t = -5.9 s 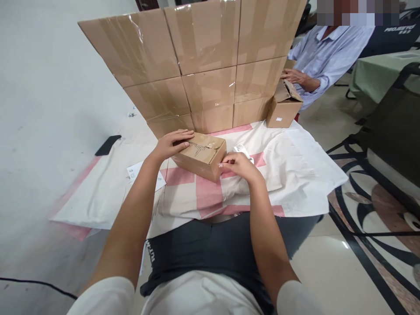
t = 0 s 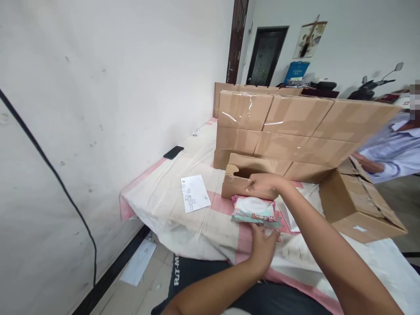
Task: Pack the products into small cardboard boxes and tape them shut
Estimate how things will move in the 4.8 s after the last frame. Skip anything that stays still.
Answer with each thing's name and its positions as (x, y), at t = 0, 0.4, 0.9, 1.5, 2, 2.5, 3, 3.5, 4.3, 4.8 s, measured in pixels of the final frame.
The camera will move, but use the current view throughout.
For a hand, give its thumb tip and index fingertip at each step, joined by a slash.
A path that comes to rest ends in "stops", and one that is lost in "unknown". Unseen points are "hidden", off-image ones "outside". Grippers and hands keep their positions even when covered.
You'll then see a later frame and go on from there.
small cardboard box: (248, 178) (248, 177) (253, 178) (259, 198) (260, 199) (258, 200) (260, 200) (259, 199) (257, 202) (261, 203)
pink and white wipes pack: (255, 211) (255, 209) (252, 209) (352, 188) (248, 193) (249, 197) (251, 199) (251, 199) (260, 202) hidden
left hand: (280, 228)/(262, 216) (255, 230)/(254, 229) (236, 183)/(233, 171) (233, 204)/(241, 198) (233, 201)/(242, 199) (232, 202)/(240, 198) (234, 203)/(239, 199) (236, 203)/(239, 198) (236, 207)/(236, 199) (234, 192)/(235, 175)
right hand: (244, 192)/(253, 192) (260, 192)/(259, 189) (252, 220)/(254, 205) (358, 203)/(348, 168) (249, 204)/(252, 193) (253, 207)/(250, 196) (258, 204)/(256, 199) (258, 209)/(259, 206) (293, 188)/(289, 194) (298, 203)/(291, 193)

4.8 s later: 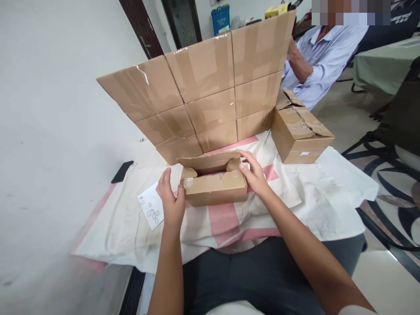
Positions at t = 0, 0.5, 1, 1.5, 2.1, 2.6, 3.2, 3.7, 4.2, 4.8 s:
left hand: (180, 185)/(171, 168) (207, 188)/(210, 174) stops
right hand: (239, 163)/(234, 156) (263, 158)/(259, 162) (255, 163)/(257, 175) (253, 170)/(258, 177) (256, 171)/(261, 178) (258, 176)/(265, 185) (256, 176)/(270, 185) (257, 171)/(264, 185) (255, 175)/(272, 186) (257, 178)/(268, 189)

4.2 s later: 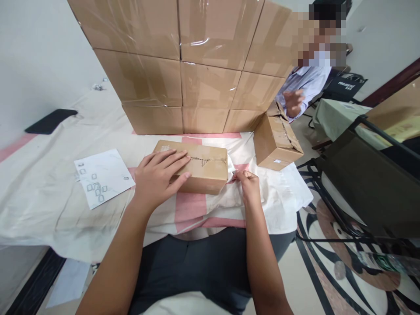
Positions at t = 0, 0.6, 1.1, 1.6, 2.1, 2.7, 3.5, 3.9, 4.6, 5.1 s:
strip of clear tape: hidden hidden hidden hidden hidden hidden hidden (237, 180) (190, 181) (181, 182)
left hand: (187, 172)/(192, 157) (187, 172)/(193, 157) (184, 172)/(192, 153) (186, 173)/(191, 155) (185, 173)/(191, 158) (185, 173)/(189, 161) (186, 174)/(190, 163) (183, 172)/(188, 162) (185, 173)/(186, 170) (166, 181)/(162, 186)
right hand: (236, 169)/(247, 183) (235, 173)/(242, 185) (236, 174)/(241, 186) (236, 175)/(240, 188) (237, 176)/(242, 189) (238, 177)/(242, 188) (238, 178)/(240, 187) (243, 179)/(248, 196) (196, 189)/(192, 202) (200, 181)/(193, 193)

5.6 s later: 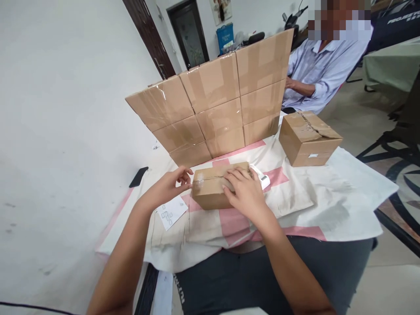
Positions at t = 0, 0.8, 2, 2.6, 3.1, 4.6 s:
left hand: (193, 184)/(193, 176) (202, 176)/(204, 165) (168, 216)/(168, 217) (169, 209)/(165, 205) (194, 235)/(190, 224) (166, 203)/(168, 203)
right hand: (225, 184)/(223, 179) (225, 184)/(224, 179) (224, 187)/(223, 181) (231, 202)/(231, 207) (201, 230)/(207, 239) (204, 224)/(209, 229)

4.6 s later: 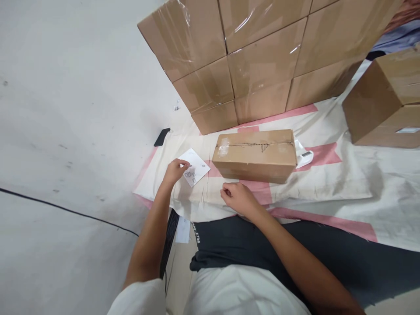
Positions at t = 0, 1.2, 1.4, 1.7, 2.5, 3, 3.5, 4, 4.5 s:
small cardboard box: (255, 155) (255, 155) (255, 155) (255, 155) (255, 155) (248, 154) stops
white sticker sheet: (194, 167) (194, 163) (193, 164) (203, 168) stops
small white sticker: hidden hidden hidden hidden (233, 185) (297, 168) (276, 177) stops
left hand: (188, 165)/(189, 165) (190, 171)/(189, 168) (190, 173)/(189, 170) (196, 172)/(192, 170) (224, 187)/(224, 183) (230, 130)/(229, 124) (231, 132)/(232, 124) stops
right hand: (223, 191)/(228, 197) (223, 191)/(225, 197) (223, 191)/(224, 195) (220, 192)/(220, 192) (237, 187)/(233, 191) (299, 171)/(303, 179) (277, 178)/(281, 183) (276, 174)/(295, 170) (283, 168)/(292, 172)

